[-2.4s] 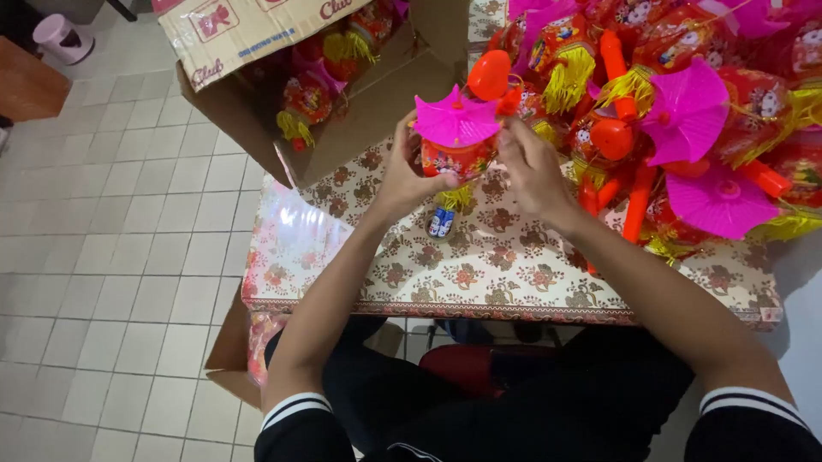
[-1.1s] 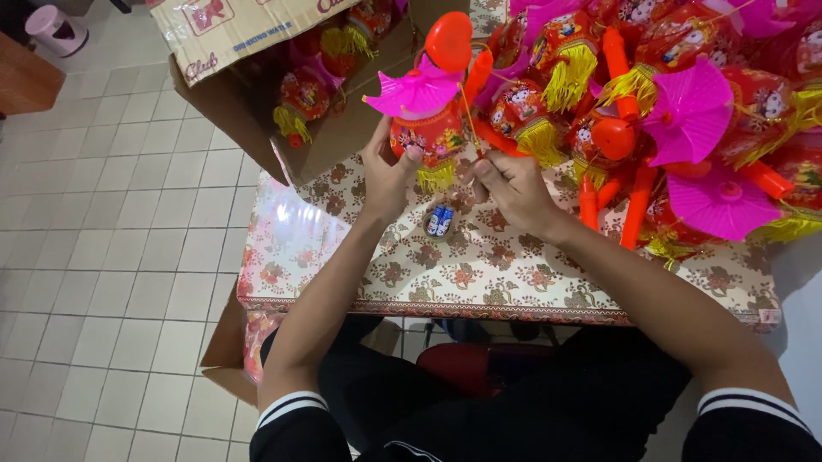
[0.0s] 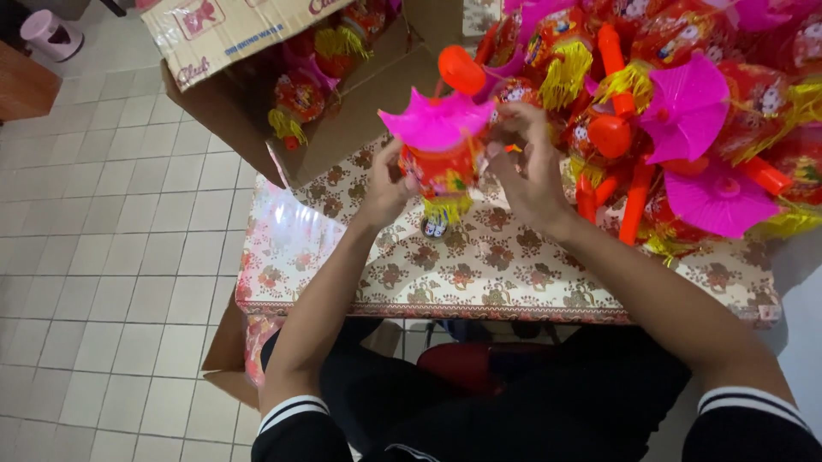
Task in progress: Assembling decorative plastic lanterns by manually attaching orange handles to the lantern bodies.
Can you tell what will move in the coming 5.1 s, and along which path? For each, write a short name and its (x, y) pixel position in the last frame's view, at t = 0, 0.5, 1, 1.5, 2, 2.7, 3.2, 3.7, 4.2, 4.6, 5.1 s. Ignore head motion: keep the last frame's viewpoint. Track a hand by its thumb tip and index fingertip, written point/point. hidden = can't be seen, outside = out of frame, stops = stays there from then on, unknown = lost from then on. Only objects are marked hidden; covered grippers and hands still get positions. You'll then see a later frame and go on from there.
red lantern with pink roof and yellow tassel: (441, 154) (408, 135) (440, 134) (444, 134) (448, 133) (440, 130) (436, 126) (446, 131) (426, 118) (439, 126) (441, 125)
left hand: (428, 178)/(440, 121) (375, 156)/(404, 111) (442, 181)/(394, 115) (448, 172)/(393, 103) (458, 170)/(397, 101) (449, 164)/(385, 102) (439, 159)/(397, 109) (448, 158)/(416, 117) (430, 141)/(394, 112) (441, 151)/(405, 122) (441, 155)/(407, 117)
right hand: (494, 143)/(504, 112) (473, 157)/(471, 165) (455, 182)/(487, 122) (479, 156)/(485, 112) (477, 150)/(491, 134) (477, 150)/(478, 146) (473, 147)/(477, 139) (477, 144)/(476, 138) (474, 153)/(483, 143) (464, 160)/(475, 158) (455, 165)/(495, 120)

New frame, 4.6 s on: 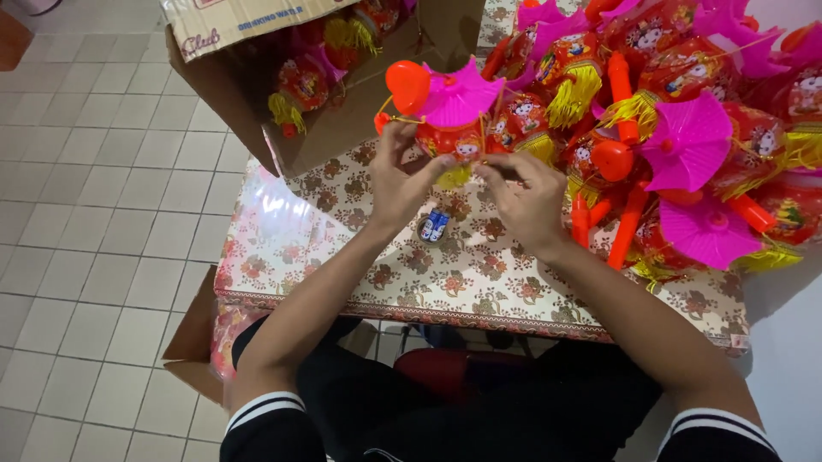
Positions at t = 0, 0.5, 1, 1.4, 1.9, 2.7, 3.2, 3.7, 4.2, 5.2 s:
red lantern with pink roof and yellow tassel: (453, 131) (457, 131) (475, 147) (492, 129) (524, 146) (538, 139) (560, 99) outside (797, 48) outside
left hand: (453, 156)/(419, 123) (453, 161)/(422, 119) (445, 152)/(415, 128) (445, 157)/(435, 149) (401, 150)/(408, 124) (430, 155)/(456, 124) (501, 119)/(520, 93) outside (798, 64)/outside (324, 99)/(287, 74)
right hand: (475, 168)/(485, 167) (469, 172)/(512, 132) (481, 175)/(521, 124) (481, 159)/(523, 112) (537, 166)/(533, 111) (564, 150)/(552, 106) (595, 150)/(699, 87) outside outside (404, 214)/(415, 190)

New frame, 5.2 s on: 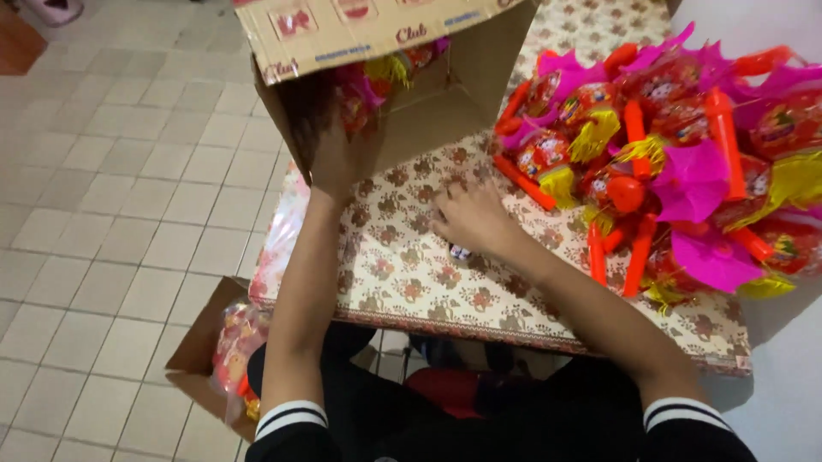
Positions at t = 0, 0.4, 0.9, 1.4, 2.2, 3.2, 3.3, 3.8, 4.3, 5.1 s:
red lantern with pink roof and yellow tassel: (347, 109) (403, 120) (410, 141) (346, 165) (394, 173) stops
orange tube handle: hidden hidden (494, 181) (511, 195) (531, 198) (525, 202) (527, 203) (521, 210) (512, 204) (538, 193)
left hand: (372, 121)/(343, 97) (418, 135)/(382, 150) (392, 143)/(414, 150) (325, 146)/(332, 169) (521, 206)/(523, 181) (509, 209)/(511, 192) (511, 211)/(512, 193) (509, 197)/(497, 204) (498, 183)/(474, 207) (511, 195)/(515, 166)
right hand: (434, 227)/(444, 207) (445, 202)/(457, 167) (481, 172)/(485, 162) (505, 216)/(511, 200) (525, 209)/(527, 185) (526, 211)/(535, 191) (522, 216)/(533, 189) (519, 219)/(526, 202) (521, 209)/(527, 206) (527, 201)/(542, 181)

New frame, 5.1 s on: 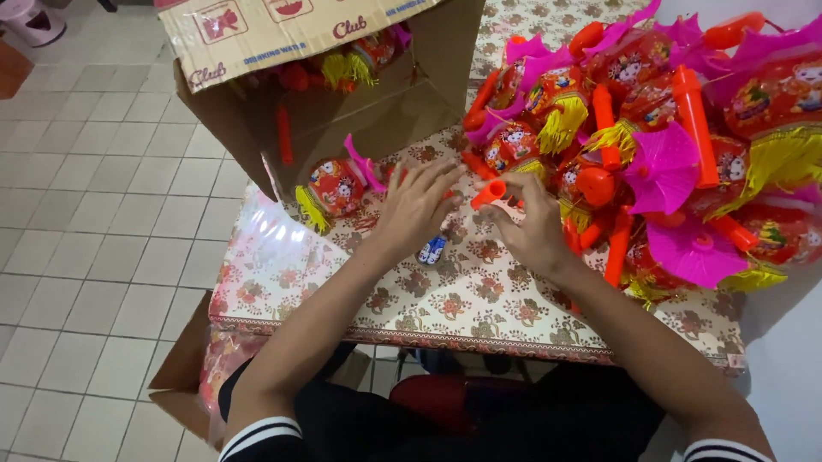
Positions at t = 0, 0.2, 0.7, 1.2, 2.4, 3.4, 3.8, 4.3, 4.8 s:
orange tube handle: (489, 194) (476, 211) (434, 192) (434, 189) (471, 217) (455, 200) (463, 202) (476, 207) (478, 209)
pair of blue batteries: (432, 250) (431, 250) (429, 249) (477, 204) hidden (487, 186) (477, 200) hidden hidden
left hand: (463, 198)/(464, 168) (487, 224)/(494, 191) (442, 206)/(447, 181) (443, 199)/(448, 180) (472, 226)/(484, 207) (454, 213)/(456, 192) (462, 211)/(467, 192) (471, 215)/(462, 193) (459, 209)/(463, 195)
right hand: (479, 204)/(493, 181) (466, 225)/(475, 202) (420, 255)/(419, 214) (475, 213)/(489, 198) (471, 229)/(480, 219) (486, 195)/(492, 182) (472, 213)/(476, 195) (475, 218)/(477, 202) (480, 217)/(478, 200)

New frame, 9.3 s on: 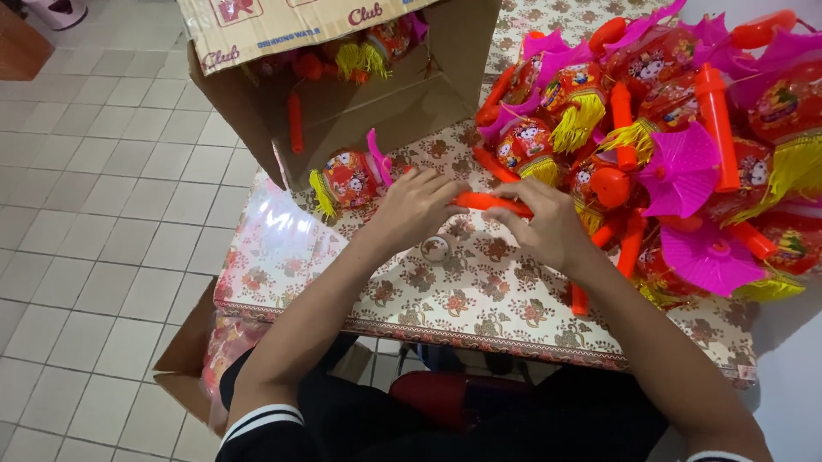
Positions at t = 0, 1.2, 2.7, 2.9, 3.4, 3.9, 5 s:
red lantern with pink roof and yellow tassel: (349, 178) (349, 178) (438, 172) (434, 171) (435, 174) (388, 159) (372, 167)
orange tube handle: (491, 203) (492, 215) (527, 186) (530, 175) (531, 179) (507, 192) (487, 214)
left hand: (469, 212)/(462, 191) (474, 225)/(463, 202) (392, 161)/(403, 137) (392, 154)/(406, 132) (411, 156)/(413, 125) (405, 190)/(401, 150) (476, 221)/(465, 206)
right hand: (487, 212)/(492, 195) (486, 225)/(486, 212) (532, 179)/(512, 173) (534, 178)/(513, 173) (534, 182)/(511, 183) (512, 200)/(506, 194) (490, 219)/(487, 206)

